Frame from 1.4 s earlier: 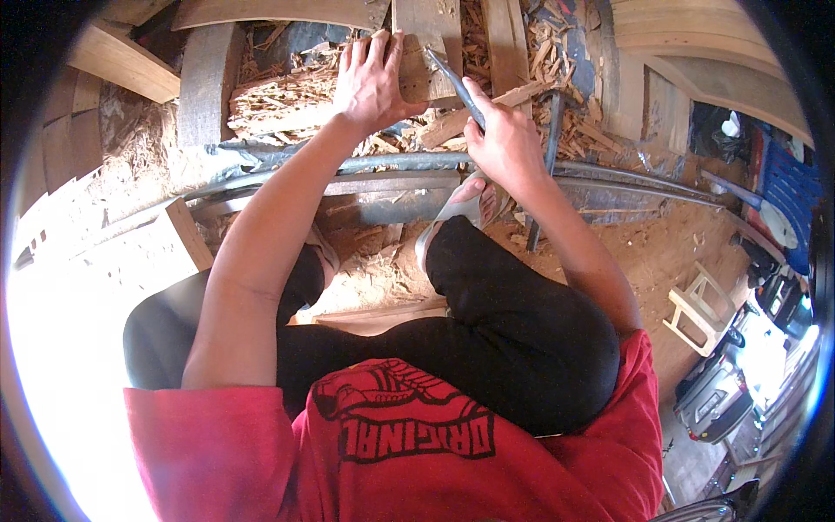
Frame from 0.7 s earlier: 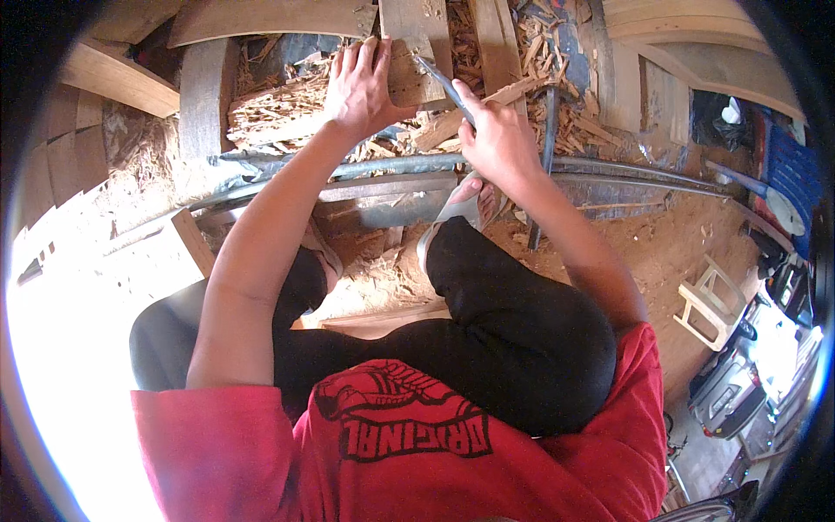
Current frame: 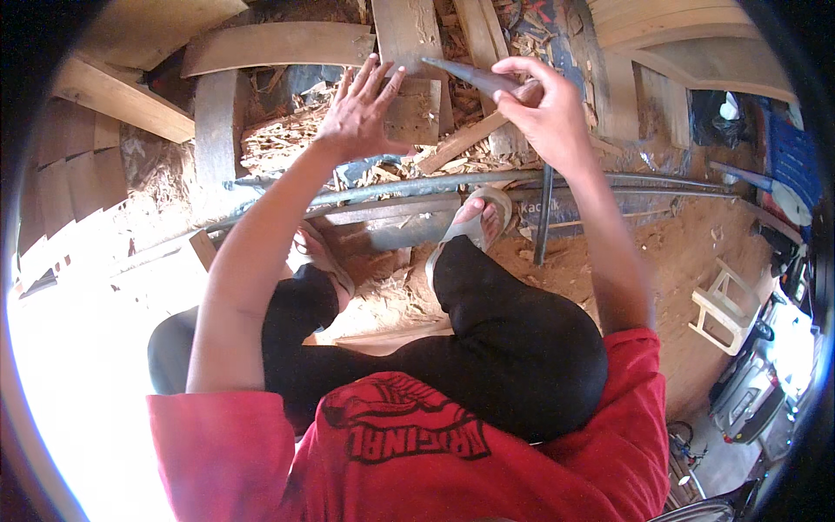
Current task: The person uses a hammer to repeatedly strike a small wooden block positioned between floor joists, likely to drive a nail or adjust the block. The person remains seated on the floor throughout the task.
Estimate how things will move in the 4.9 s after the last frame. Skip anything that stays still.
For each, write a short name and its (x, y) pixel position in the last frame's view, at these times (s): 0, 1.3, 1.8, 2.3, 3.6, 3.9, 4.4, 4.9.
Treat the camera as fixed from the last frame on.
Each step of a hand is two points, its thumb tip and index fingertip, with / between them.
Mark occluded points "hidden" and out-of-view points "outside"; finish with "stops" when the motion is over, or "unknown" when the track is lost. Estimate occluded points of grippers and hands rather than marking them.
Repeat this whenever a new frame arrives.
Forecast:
wooden-handled chisel: (485, 81) (409, 57) (420, 44) (450, 47) (442, 40) (442, 39) (441, 39) (449, 41)
metal claw hammer: (545, 196) (542, 164) (556, 163) (665, 136) (571, 128) (567, 127) (564, 129) (608, 128)
left hand: (410, 139)/(399, 65) (433, 51)/(425, 52) (448, 58)/(445, 60) (472, 66)/(465, 64) (472, 62)/(466, 60) (471, 62)/(466, 58) (469, 63)/(465, 59) (478, 65)/(473, 62)
right hand: (498, 94)/(497, 67) (528, 183)/(544, 176) (539, 182)/(547, 183) (640, 190)/(631, 188) (574, 189)/(570, 187) (571, 184)/(568, 183) (568, 181)/(564, 185) (590, 180)/(585, 187)

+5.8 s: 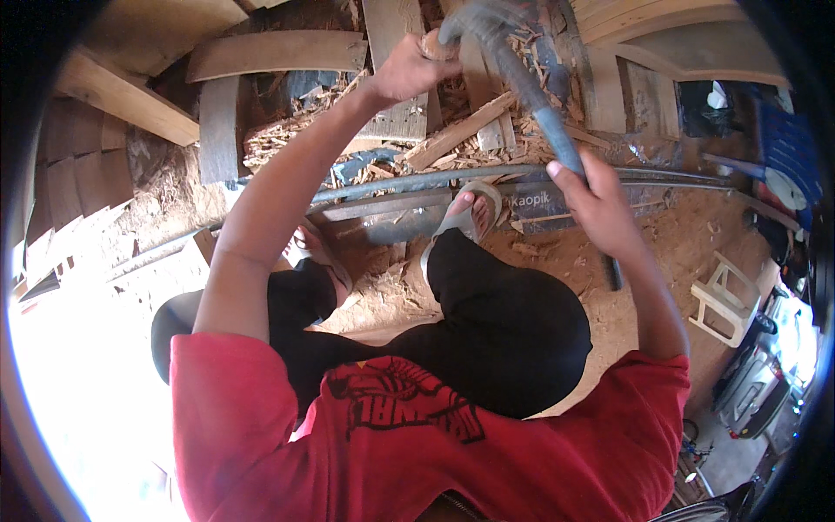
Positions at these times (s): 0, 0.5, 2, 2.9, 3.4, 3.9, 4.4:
wooden-handled chisel: (436, 47) (438, 53) (411, 71) (417, 62) (416, 29) (415, 35) (414, 41)
metal claw hammer: (551, 125) (564, 118) (546, 170) stops
left hand: (461, 67)/(455, 66) (462, 70)/(454, 68) (416, 140)/(394, 72) (422, 138)/(399, 74) (426, 129)/(394, 71) (425, 136)/(396, 78) (420, 143)/(402, 79)
right hand: (558, 157)/(557, 165) (574, 153)/(577, 176) (408, 61)/(425, 54) outside/(418, 14) outside outside outside

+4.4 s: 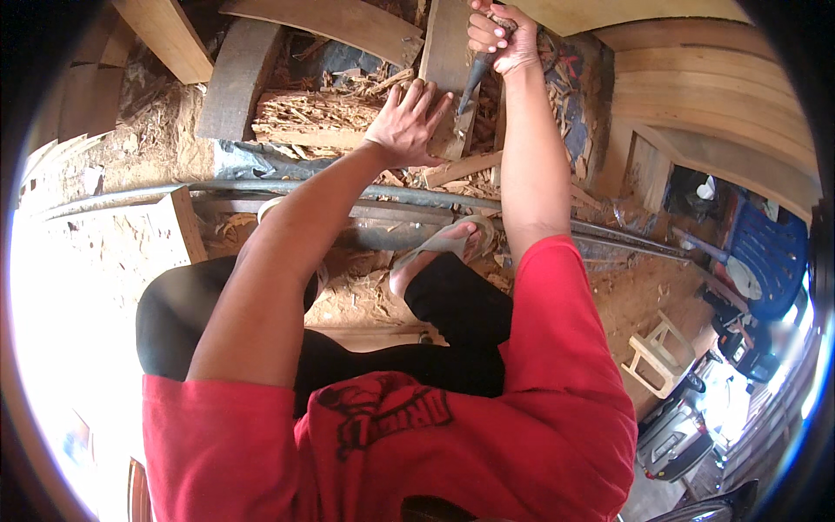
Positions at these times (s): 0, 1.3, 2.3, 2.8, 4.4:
wooden-handled chisel: (480, 65) (630, 308) (587, 291) (580, 292) (630, 324)
left hand: (441, 161)/(447, 93) (437, 96)/(484, 37) (119, 182)/(116, 142) unknown
right hand: (494, 3)/(484, 12) (630, 330)/(637, 315) (588, 311)/(604, 274) (587, 310)/(603, 273) (637, 353)/(649, 316)

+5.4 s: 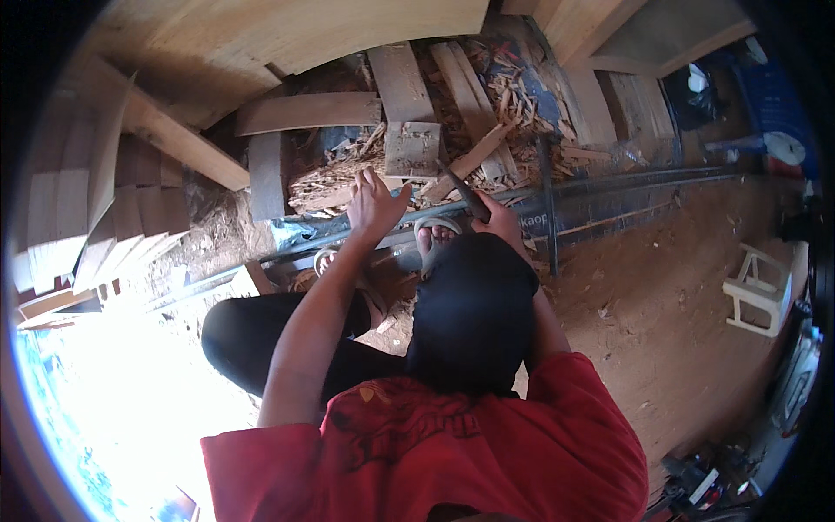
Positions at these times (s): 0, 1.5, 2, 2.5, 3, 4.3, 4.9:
wooden-handled chisel: (468, 196) (439, 196) (437, 199) (434, 197) (433, 194) (432, 198) (428, 186)
left hand: (408, 190)/(362, 163) (412, 180)/(387, 123) (414, 177)/(390, 121) (413, 176)/(397, 123) (412, 176)/(397, 123) (401, 201)/(398, 181) (440, 227)/(446, 199)
right hand: (474, 221)/(477, 189) (445, 227)/(446, 192) (445, 229)/(443, 196) (443, 229)/(440, 195) (441, 228)/(440, 194) (437, 228)/(437, 195) (450, 211)/(453, 205)

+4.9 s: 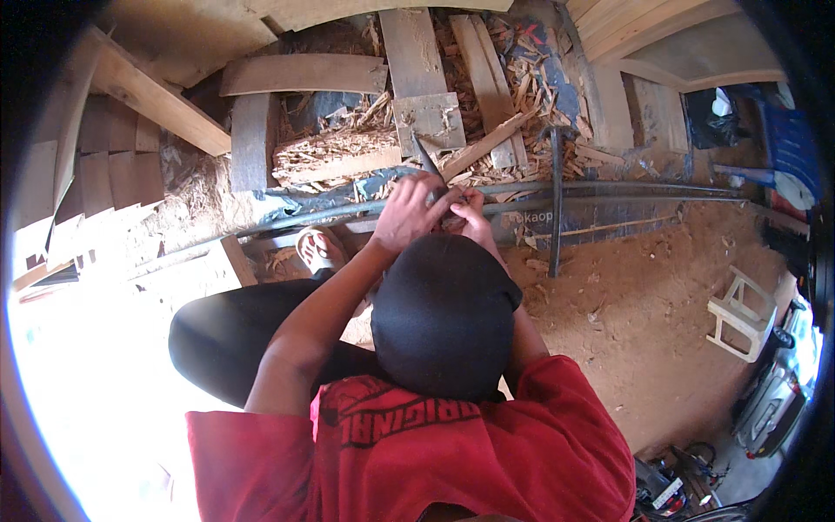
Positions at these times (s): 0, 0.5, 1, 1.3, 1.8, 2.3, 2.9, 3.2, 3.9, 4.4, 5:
wooden-handled chisel: (432, 170) (433, 182) (444, 172) (448, 165) (455, 153) (459, 145) (476, 120) (470, 123) (471, 153) (466, 148) (455, 138)
metal claw hammer: (557, 196) (557, 196) (560, 183) (570, 194) (528, 229) (551, 242) (625, 216) (579, 214) (562, 207) (545, 205) (541, 201)
left hand: (441, 216)/(451, 187) (462, 207)/(450, 196) (467, 185)/(466, 177) (469, 176)/(464, 166) (477, 161)/(470, 154) (483, 148)/(473, 143) (499, 121)/(487, 117) (489, 126)/(481, 121) (488, 166)/(485, 149) (407, 124)/(394, 109) (417, 100)/(412, 97)
right hand: (454, 200)/(456, 192) (525, 197)/(551, 185) (550, 199)/(567, 194) (549, 208)/(554, 223) (517, 251)/(519, 254) (532, 261)/(532, 266) (571, 233)/(568, 248) (554, 241)/(555, 252) (549, 221)/(559, 222) (529, 219)/(544, 214) (457, 157)/(467, 146)

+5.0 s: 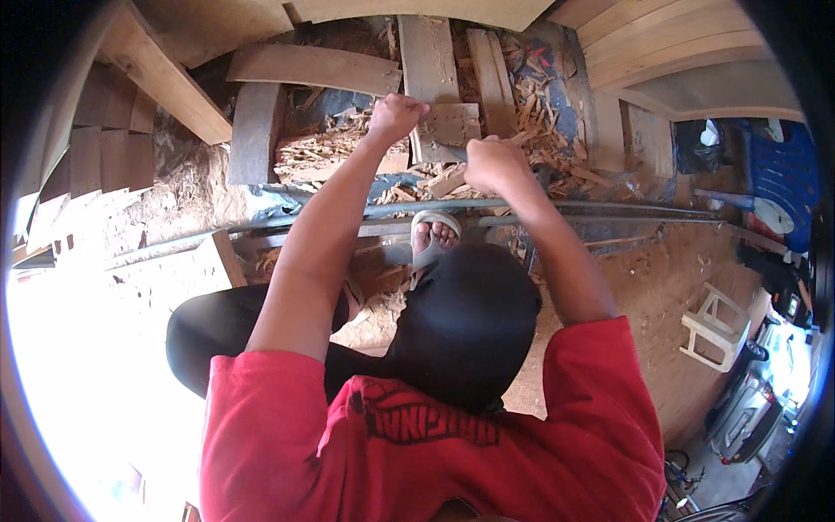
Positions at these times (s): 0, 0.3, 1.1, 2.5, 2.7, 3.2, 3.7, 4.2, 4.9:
wooden-handled chisel: (467, 151) (458, 169) (498, 196) (477, 178) (476, 167) (474, 171) (472, 171) (483, 164) (475, 167)
left hand: (428, 109)/(421, 106) (431, 106)/(425, 105) (408, 124)/(402, 112) (442, 156)/(431, 93) (438, 157)/(432, 97) (436, 155)/(432, 96) (435, 156)/(430, 100) (431, 154)/(430, 97) (449, 160)/(454, 96)
right hand: (467, 170)/(476, 160) (465, 190)/(471, 178) (487, 212)/(494, 199) (476, 200)/(482, 168) (473, 190)/(481, 158) (467, 188)/(478, 160) (467, 185)/(477, 156) (480, 178)/(484, 148) (478, 182)/(480, 167)

